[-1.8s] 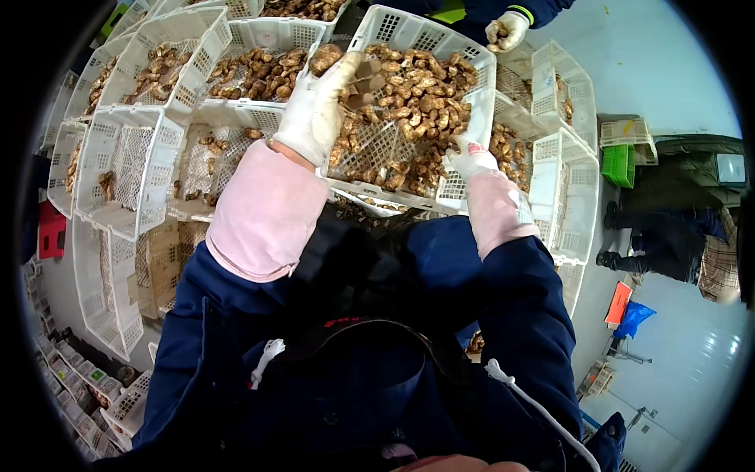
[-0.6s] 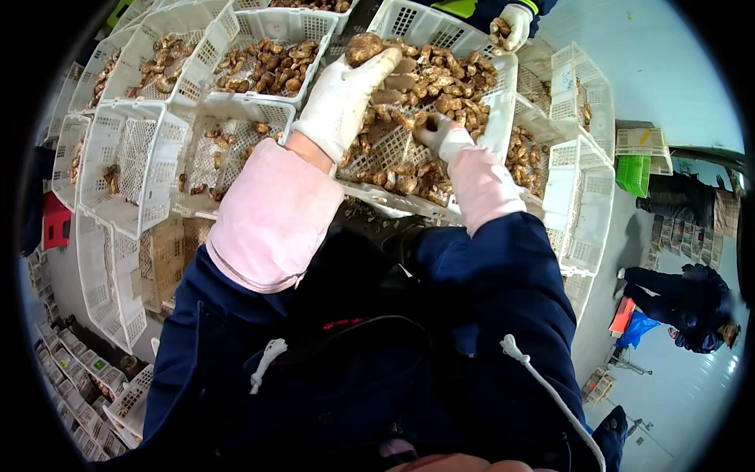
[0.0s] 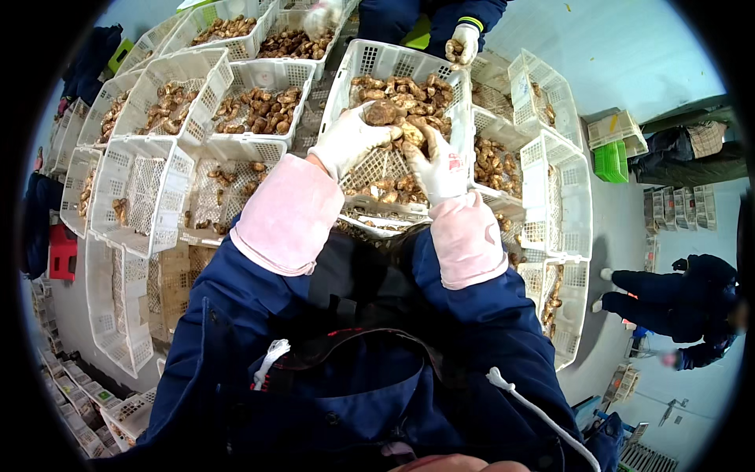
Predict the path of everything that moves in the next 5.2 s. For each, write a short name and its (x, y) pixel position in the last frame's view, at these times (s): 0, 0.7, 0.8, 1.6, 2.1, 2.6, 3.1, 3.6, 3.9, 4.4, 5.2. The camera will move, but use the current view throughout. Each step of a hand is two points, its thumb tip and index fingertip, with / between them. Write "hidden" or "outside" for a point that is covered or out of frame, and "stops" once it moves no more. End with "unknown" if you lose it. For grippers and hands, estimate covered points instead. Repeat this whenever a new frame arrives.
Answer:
pale-stemmed mushroom: (412, 133) (463, 142) (486, 150) (528, 288) (515, 258) (505, 251) (504, 259) (471, 278) (477, 278) (499, 260) (517, 169)
left hand: (398, 129)/(402, 113) (400, 121)/(407, 111) (398, 123)/(402, 114) (392, 135)/(392, 126) (396, 140)/(397, 133) (399, 138)/(400, 132) (396, 137)/(398, 130) (394, 137)/(397, 131) (396, 137)/(397, 130) (398, 135)/(400, 130) (392, 120)/(398, 122)
right hand: (406, 147)/(417, 123) (456, 152)/(459, 141) (489, 166)/(484, 153) (543, 290)/(535, 282) (526, 263)/(520, 250) (507, 258)/(505, 249) (510, 266)/(503, 255) (472, 282)/(472, 271) (476, 281)/(479, 271) (505, 264)/(501, 257) (515, 184)/(516, 176)

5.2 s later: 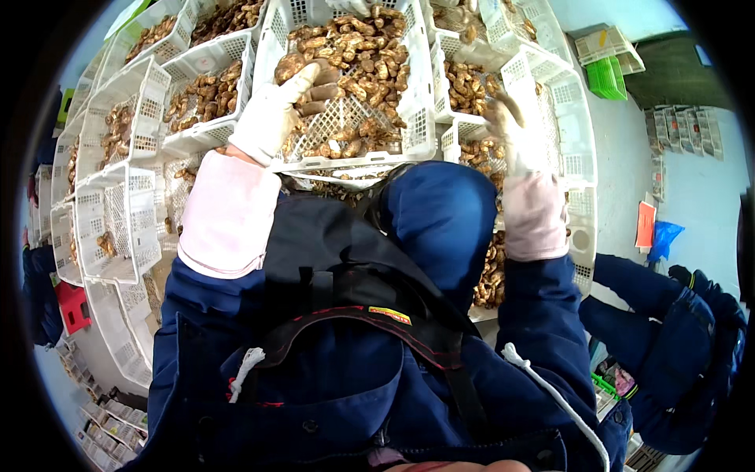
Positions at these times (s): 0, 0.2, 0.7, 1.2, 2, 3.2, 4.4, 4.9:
large brown-capped mushroom: (291, 68) (287, 64) (258, 51) (309, 73) (311, 68) (312, 67) (305, 61) (313, 83)
brown mushroom with tan stem: hidden hidden (361, 90) (362, 64) (357, 81) (340, 51) (543, 194) (485, 279)
left hand: (312, 68)/(326, 66) (312, 60)/(323, 57) (277, 46)/(294, 45) (337, 80)/(338, 64) (334, 74)/(334, 59) (325, 65)/(345, 67) (291, 56)/(307, 42) (300, 69)/(315, 54)
right hand: (493, 108)/(495, 98) (400, 104)/(402, 86) (357, 101)/(374, 89) (359, 79)/(363, 50) (344, 97)/(366, 68) (355, 67)/(339, 67) (557, 202)/(540, 186) (478, 278)/(484, 270)

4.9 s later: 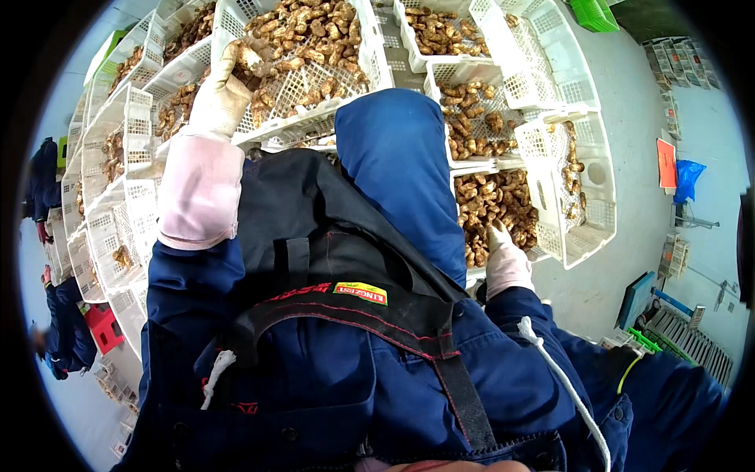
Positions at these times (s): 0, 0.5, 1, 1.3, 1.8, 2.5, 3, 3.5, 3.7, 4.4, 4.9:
large brown-capped mushroom: (248, 59) (261, 64) (254, 51) (203, 58) (151, 72) (149, 82) (160, 77) (208, 57) (208, 58) (218, 59) (226, 50)
slender tan mushroom: hidden hidden hidden hidden hidden hidden (287, 71) (255, 35) (253, 38) (298, 69) (275, 43)
left hand: (231, 52)/(244, 35) (258, 42)/(266, 33) (249, 46)/(256, 35) (208, 54)/(214, 42) (152, 72)/(160, 62) (154, 69)/(163, 59) (163, 63)/(171, 56) (218, 48)/(228, 34) (223, 48)/(231, 32) (189, 55)/(214, 40) (206, 45)/(240, 31)
right hand: (488, 225)/(494, 216) (478, 213)/(481, 202) (296, 58)/(304, 36) (295, 46)/(288, 39) (352, 91)/(352, 79) (325, 105)/(325, 96) (288, 74)/(291, 59) (262, 36)/(264, 22) (259, 51)/(258, 26) (306, 82)/(306, 65) (276, 53)/(287, 34)

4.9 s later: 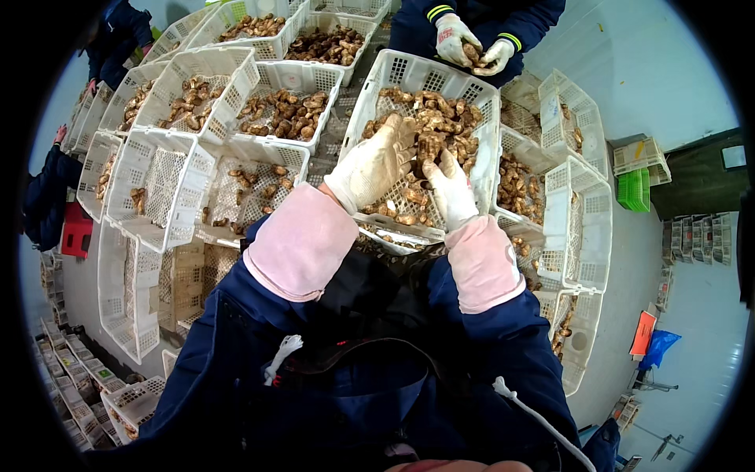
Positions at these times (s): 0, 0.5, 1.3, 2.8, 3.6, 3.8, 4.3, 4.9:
large brown-capped mushroom: (405, 133) (486, 140) (538, 292) hidden hidden hidden hidden hidden
mottled tan mushroom: hidden hidden hidden hidden (442, 171) (439, 132) (432, 145) (427, 148)
left hand: (396, 116)/(422, 124) (407, 115)/(430, 122) (401, 136)/(415, 143) (350, 96)/(371, 93) (372, 97)/(390, 98) (392, 117)/(401, 117) (419, 137)/(422, 121) (419, 139)/(424, 131)
right hand: (429, 162)/(439, 145) (481, 163)/(483, 144) (531, 301)/(539, 289) (485, 181)/(485, 168) (441, 182)/(455, 167) (437, 144)/(443, 130) (423, 162)/(439, 134) (441, 170)/(432, 146)

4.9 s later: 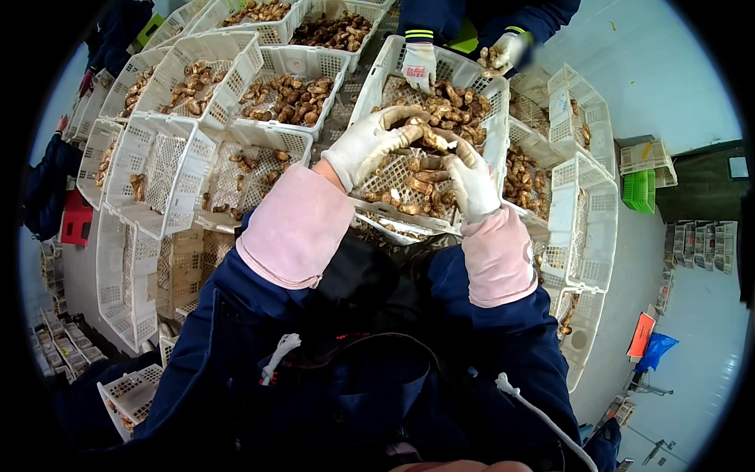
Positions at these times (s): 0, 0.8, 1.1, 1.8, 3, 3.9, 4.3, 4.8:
mottled tan mushroom: (429, 136) (427, 137) (422, 124) (429, 134) (554, 212) hidden hidden hidden
left hand: (421, 127)/(427, 118) (420, 123)/(413, 127) (411, 111)/(408, 112) (427, 145)/(428, 122) (434, 120)/(433, 126) (325, 80)/(343, 77) (327, 77)/(347, 75) (329, 76)/(349, 73)
right hand: (444, 159)/(434, 134) (443, 153)/(440, 146) (426, 168)/(425, 155) (448, 146)/(440, 147) (548, 223)/(552, 214) (441, 181)/(447, 165) (370, 151)/(378, 119) (431, 154)/(427, 150)

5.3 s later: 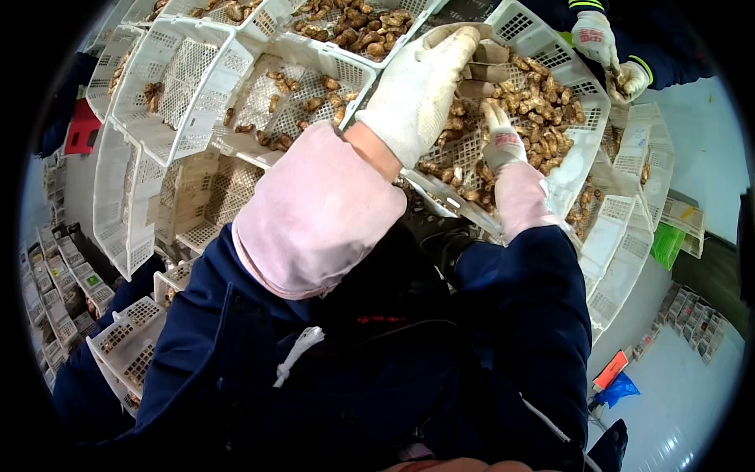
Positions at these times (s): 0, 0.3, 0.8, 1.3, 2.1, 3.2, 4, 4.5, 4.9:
slender pale mushroom: hidden (497, 119) (504, 117) (512, 130) (533, 123) (475, 96) (490, 120) hidden hidden
left hand: (470, 34)/(489, 37) (474, 38)/(492, 39) (491, 54)/(493, 51) (512, 100)/(506, 95) (537, 110)/(523, 99) (496, 43)/(509, 50) (526, 78)/(528, 74) (566, 144)/(569, 143) (567, 163)/(564, 160)
right hand: (485, 142)/(486, 104) (483, 153)/(495, 121) (512, 113)/(502, 97) (530, 117)/(504, 99) (521, 145)/(539, 133) (455, 148)/(457, 119) (580, 170)/(549, 145) (583, 180)/(551, 165) (568, 169)/(537, 172)

